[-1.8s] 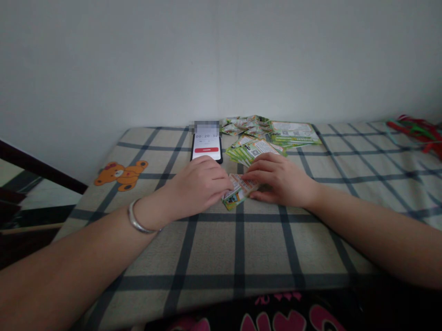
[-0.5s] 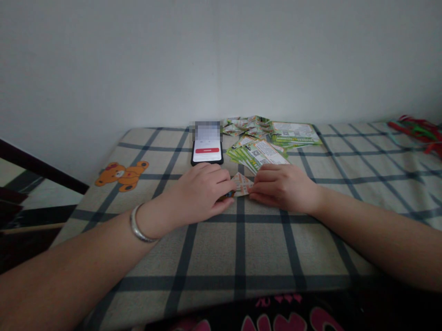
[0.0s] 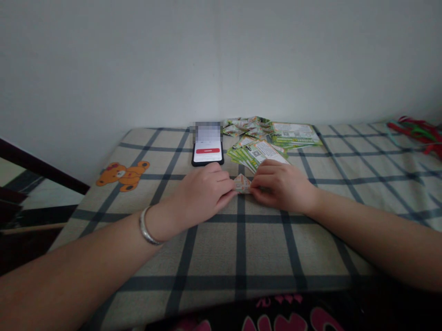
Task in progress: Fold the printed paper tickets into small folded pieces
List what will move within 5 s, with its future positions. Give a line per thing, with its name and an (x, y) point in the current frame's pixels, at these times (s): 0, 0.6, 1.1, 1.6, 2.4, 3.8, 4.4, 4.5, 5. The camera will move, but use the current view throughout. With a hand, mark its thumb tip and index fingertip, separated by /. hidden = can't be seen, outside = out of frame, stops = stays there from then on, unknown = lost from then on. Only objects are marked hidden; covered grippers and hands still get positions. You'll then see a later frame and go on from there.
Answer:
left hand: (236, 194)/(229, 194) (234, 188)/(230, 189) (233, 190)/(228, 191) (229, 188)/(227, 186) (232, 193)/(240, 193) (226, 194)/(235, 194) (221, 192)/(227, 199) (221, 192)/(227, 199) (215, 191)/(224, 201)
right hand: (251, 190)/(255, 193) (244, 188)/(249, 189) (245, 186)/(249, 186) (246, 186)/(250, 187) (246, 186)/(246, 185) (252, 195)/(249, 195) (257, 194)/(254, 195) (259, 194)/(255, 195) (265, 192)/(263, 195)

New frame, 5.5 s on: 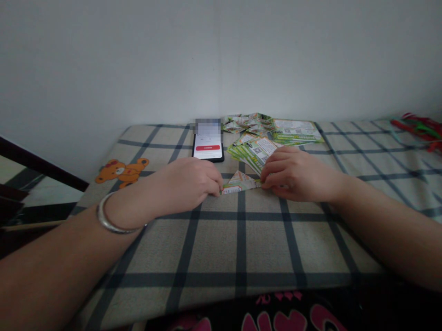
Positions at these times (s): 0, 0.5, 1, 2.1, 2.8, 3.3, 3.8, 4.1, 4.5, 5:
folded printed paper ticket: (240, 182) (240, 181) (240, 182) (239, 182) (246, 197) (242, 199) (243, 183) (241, 185) (240, 185) (243, 181)
left hand: (209, 185)/(220, 198) (215, 185)/(218, 197) (227, 188)/(237, 182) (235, 187)/(239, 173) (237, 190)/(242, 195) (232, 190)/(238, 196) (235, 199)/(242, 185) (230, 193)/(229, 196) (229, 196)/(224, 197) (236, 193)/(233, 191)
right hand: (270, 187)/(270, 192) (271, 182)/(271, 186) (254, 187)/(249, 179) (252, 188)/(250, 182) (256, 181)/(252, 181) (254, 189)/(245, 183) (253, 187)/(254, 188) (256, 197)/(254, 198) (256, 195)/(258, 195) (256, 188)/(260, 191)

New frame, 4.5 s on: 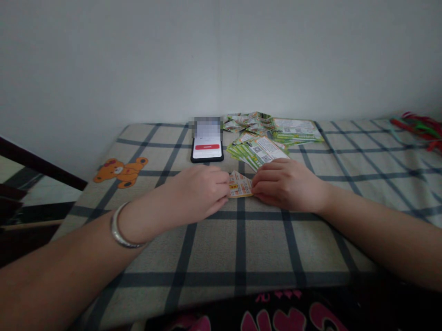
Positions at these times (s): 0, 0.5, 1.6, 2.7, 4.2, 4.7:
left hand: (229, 196)/(223, 197) (236, 193)/(232, 191) (238, 188)/(231, 189) (237, 187)/(230, 186) (235, 191)/(241, 189) (234, 189)/(239, 188)
right hand: (255, 195)/(258, 195) (255, 188)/(260, 191) (246, 183)/(251, 184) (247, 183)/(256, 185) (250, 183)/(251, 182) (252, 191)/(248, 190)

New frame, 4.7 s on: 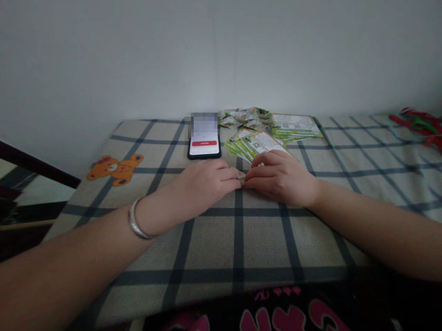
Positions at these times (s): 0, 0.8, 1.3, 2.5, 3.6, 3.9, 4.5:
left hand: (232, 185)/(236, 185) (226, 187)/(230, 188) (213, 185)/(222, 192) (210, 185)/(221, 196) (209, 180)/(213, 188) (225, 181)/(232, 174) (232, 185)/(233, 167)
right hand: (249, 187)/(246, 187) (255, 187)/(257, 188) (258, 186)/(261, 189) (268, 180)/(262, 184) (263, 182)/(255, 184) (249, 187)/(243, 175) (249, 182)/(243, 178)

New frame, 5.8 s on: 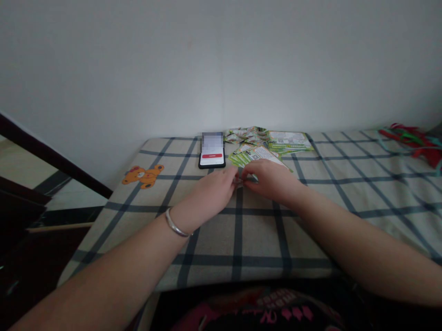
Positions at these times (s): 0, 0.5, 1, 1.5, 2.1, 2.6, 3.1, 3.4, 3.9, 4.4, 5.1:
left hand: (232, 182)/(234, 181) (235, 181)/(237, 181) (236, 179)/(238, 179) (237, 173)/(237, 176) (235, 175)/(236, 177) stops
right hand: (247, 182)/(243, 181) (251, 177)/(248, 172) (246, 178)/(246, 178) (249, 173)/(249, 171) (248, 175)/(244, 173) (246, 175)/(245, 178) (247, 177)/(246, 179) (246, 176)/(247, 179) (247, 179)/(246, 182) (247, 179)/(250, 182) (245, 178)/(247, 174)

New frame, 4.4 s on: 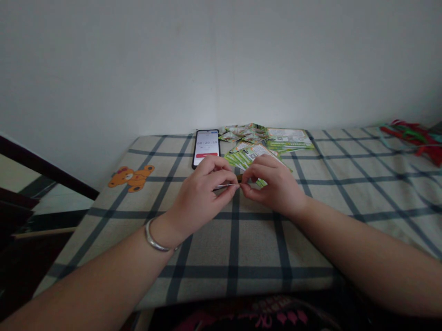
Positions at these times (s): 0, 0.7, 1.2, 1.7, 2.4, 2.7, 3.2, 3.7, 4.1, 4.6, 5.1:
right hand: (244, 183)/(246, 187) (241, 181)/(244, 177) (241, 181)/(241, 183) (240, 182)/(240, 184) (238, 181)/(239, 185) (240, 177)/(243, 184) (238, 189)/(243, 188) (242, 190)/(243, 190) (241, 189)/(241, 190) (245, 187)/(243, 186) (246, 176)/(248, 177)

